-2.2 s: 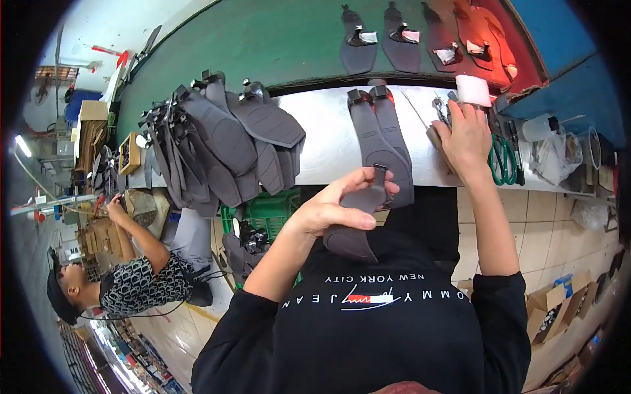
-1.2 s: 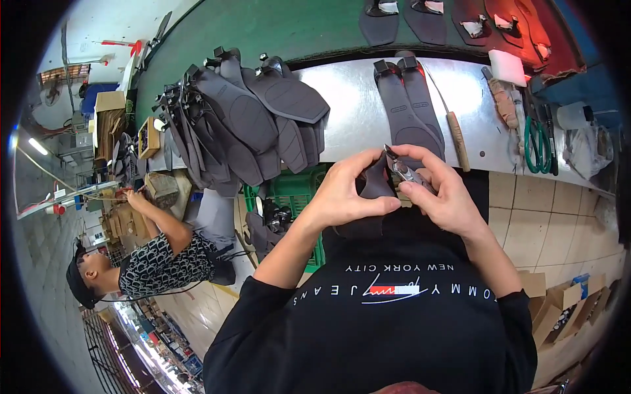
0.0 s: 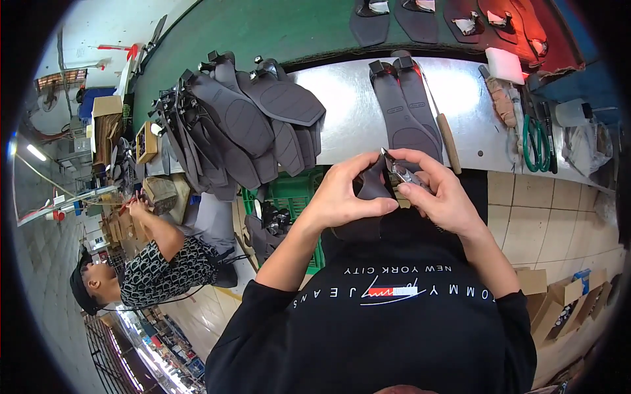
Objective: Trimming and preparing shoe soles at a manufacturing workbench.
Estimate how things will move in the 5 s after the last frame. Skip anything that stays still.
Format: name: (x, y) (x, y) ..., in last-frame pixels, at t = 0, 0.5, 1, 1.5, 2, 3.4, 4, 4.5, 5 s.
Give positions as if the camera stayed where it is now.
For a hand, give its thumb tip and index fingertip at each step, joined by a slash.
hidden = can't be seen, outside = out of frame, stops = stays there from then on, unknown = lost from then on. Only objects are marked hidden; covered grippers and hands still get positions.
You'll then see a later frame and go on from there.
black heeled shoe sole: (367, 194) (363, 197) (361, 200) (363, 204) (360, 201) (355, 202) (362, 203) stops
silver utility knife: (410, 178) (409, 181) (408, 186) (408, 190) (406, 188) (479, 84) (409, 186) stops
left hand: (390, 207)/(385, 165) (386, 212)/(379, 182) (379, 217)/(381, 188) (381, 220)/(386, 190) (376, 212)/(384, 187) (370, 204)/(375, 186) (383, 215)/(382, 188) (383, 220)/(384, 189) (386, 222)/(379, 198)
right hand: (403, 190)/(394, 158) (401, 191)/(389, 156) (404, 200)/(389, 169) (402, 200)/(394, 166) (399, 197)/(389, 167) (478, 83)/(479, 57) (404, 197)/(388, 160) (407, 196)/(388, 165) (405, 199)/(391, 167)

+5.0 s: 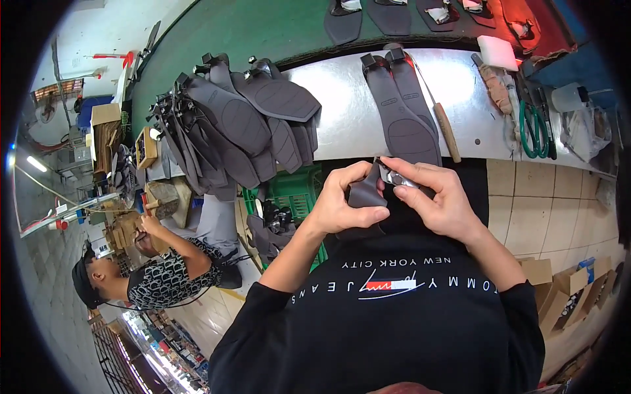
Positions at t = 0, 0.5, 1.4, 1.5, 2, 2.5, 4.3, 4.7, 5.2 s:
black heeled shoe sole: (362, 199) (358, 197) (358, 194) (358, 193) (355, 194) (359, 191) (176, 133) stops
black heeled shoe sole: (396, 111) (396, 111) (396, 111) (396, 111) (396, 111) (396, 111) (371, 189) (372, 192) (357, 164)
silver utility knife: (406, 181) (405, 178) (480, 91) stops
wooden-handled awl: (439, 111) (439, 111) (445, 125) (451, 128) (425, 169) (405, 170) (397, 195) (432, 189) (416, 152)
left hand: (385, 214)/(378, 191) (382, 200)/(375, 186) (378, 204)/(374, 178) (379, 203)/(374, 175) (375, 200)/(373, 151) (377, 204)/(381, 168) (365, 123)/(378, 118) (374, 170)/(378, 120) (378, 170)/(371, 111)
right hand: (403, 190)/(388, 159) (400, 185)/(384, 160) (441, 93)/(443, 78) (440, 94)/(441, 76) (411, 154)/(393, 120) (391, 165)/(370, 142) (404, 193)/(379, 178) (423, 168)/(401, 154) (409, 138)/(392, 96)

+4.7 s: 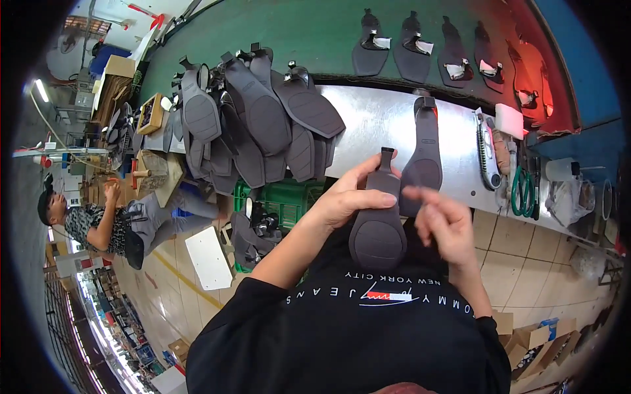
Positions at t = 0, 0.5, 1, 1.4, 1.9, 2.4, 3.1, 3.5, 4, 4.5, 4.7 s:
black heeled shoe sole: (379, 217) (371, 189) (374, 198) (375, 198) (375, 199) (368, 201) (358, 204) (300, 193) (208, 110) stops
black heeled shoe sole: (425, 156) (425, 156) (425, 156) (425, 156) (425, 156) (425, 156) (425, 156) (425, 156) (425, 156) (433, 180) (419, 201)
wooden-handled awl: (434, 225) (432, 190) (422, 202) (423, 203) (423, 205) (426, 206) (433, 211) (449, 224) (465, 192) (473, 208) (451, 210)
left hand: (387, 198)/(396, 156) (388, 199)/(393, 146) (390, 213)/(391, 162) (388, 214)/(390, 163) (385, 216)/(388, 166) (380, 218)/(391, 171) (361, 218)/(391, 182) (309, 177)/(346, 125) (203, 59)/(190, 34) (426, 132)/(429, 116) (413, 156)/(417, 145)
right hand: (428, 206)/(411, 190) (421, 177)/(416, 139) (408, 191)/(402, 152) (408, 191)/(401, 154) (408, 194)/(400, 159) (410, 194)/(399, 159) (414, 200)/(397, 169) (446, 191)/(432, 154) (464, 169)/(448, 159) (466, 185)/(448, 169) (447, 189)/(427, 178)

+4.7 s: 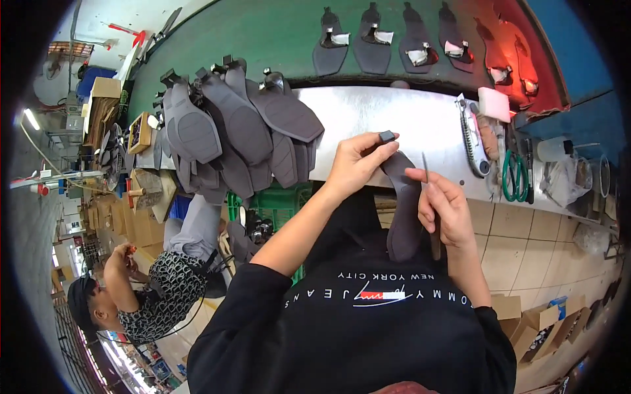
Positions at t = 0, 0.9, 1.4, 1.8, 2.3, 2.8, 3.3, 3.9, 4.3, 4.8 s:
black heeled shoe sole: (404, 197) (365, 156) (347, 197) (342, 219) (349, 222) (350, 222) (351, 223) (347, 226) stops
silver utility knife: (472, 138) (472, 138) (464, 123) (399, 194) (385, 212) (387, 211) (386, 211) (386, 212) (385, 215) (385, 218)
wooden-handled awl: (432, 207) (431, 134) (418, 145) stops
left hand: (396, 152)/(399, 140) (383, 176)/(377, 128) (373, 198)/(369, 163) (364, 234)/(363, 197) (370, 241)/(360, 206) unknown
right hand: (431, 183)/(411, 173) (417, 108)/(419, 97) (466, 129)/(473, 105) (402, 207)/(390, 178) (381, 224)/(371, 192) (381, 224)/(373, 193) (381, 224)/(372, 193) (380, 225)/(368, 192) (381, 230)/(367, 196) (381, 228)/(370, 199)

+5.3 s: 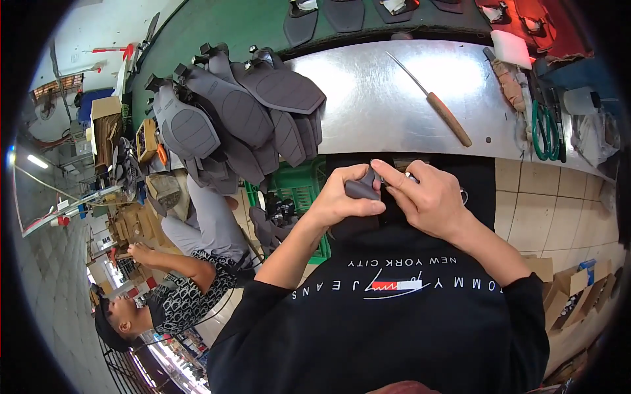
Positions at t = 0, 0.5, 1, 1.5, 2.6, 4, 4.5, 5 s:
black heeled shoe sole: (359, 197) (361, 190) (176, 129) (171, 123) stops
black heeled shoe sole: (301, 21) (301, 21) (301, 21) (301, 21) (391, 79) (408, 172) (415, 177) (424, 186)
silver utility knife: (402, 180) (478, 66) (486, 79) (497, 90) stops
left hand: (379, 210)/(374, 189) (382, 208)/(377, 185) (174, 113)/(143, 80) (156, 54)/(129, 66) (368, 60)/(373, 44) (358, 176)/(358, 142) (363, 180)/(360, 146) (363, 185)/(367, 163)
right hand: (395, 188)/(380, 164) (474, 77)/(471, 44) (483, 78)/(488, 74) (460, 87)/(457, 80) (473, 83)/(448, 75) (414, 201)/(404, 156) (413, 199)/(400, 157) (410, 205)/(401, 165)

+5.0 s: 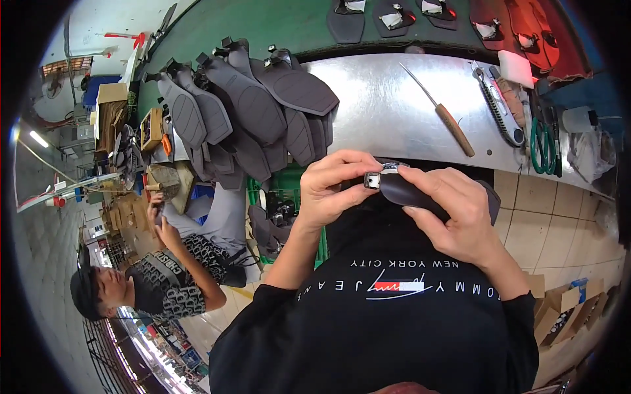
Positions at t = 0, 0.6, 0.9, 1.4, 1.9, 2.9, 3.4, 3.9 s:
black heeled shoe sole: (426, 193) (434, 201) (427, 199) (423, 199) (422, 196) (432, 195) (430, 191) (354, 110)
left hand: (369, 189)/(376, 167) (373, 198)/(389, 176) (379, 190)/(392, 168) (366, 172)/(390, 164) (377, 168)/(389, 157) (384, 167)/(395, 173) (392, 181)/(394, 175) (317, 143)/(325, 132)
right hand: (414, 209)/(409, 169) (413, 211)/(408, 176) (412, 209)/(409, 177) (409, 212)/(401, 199) (404, 214)/(405, 195) (406, 191)/(418, 192) (412, 189)/(419, 180) (436, 103)/(435, 84)

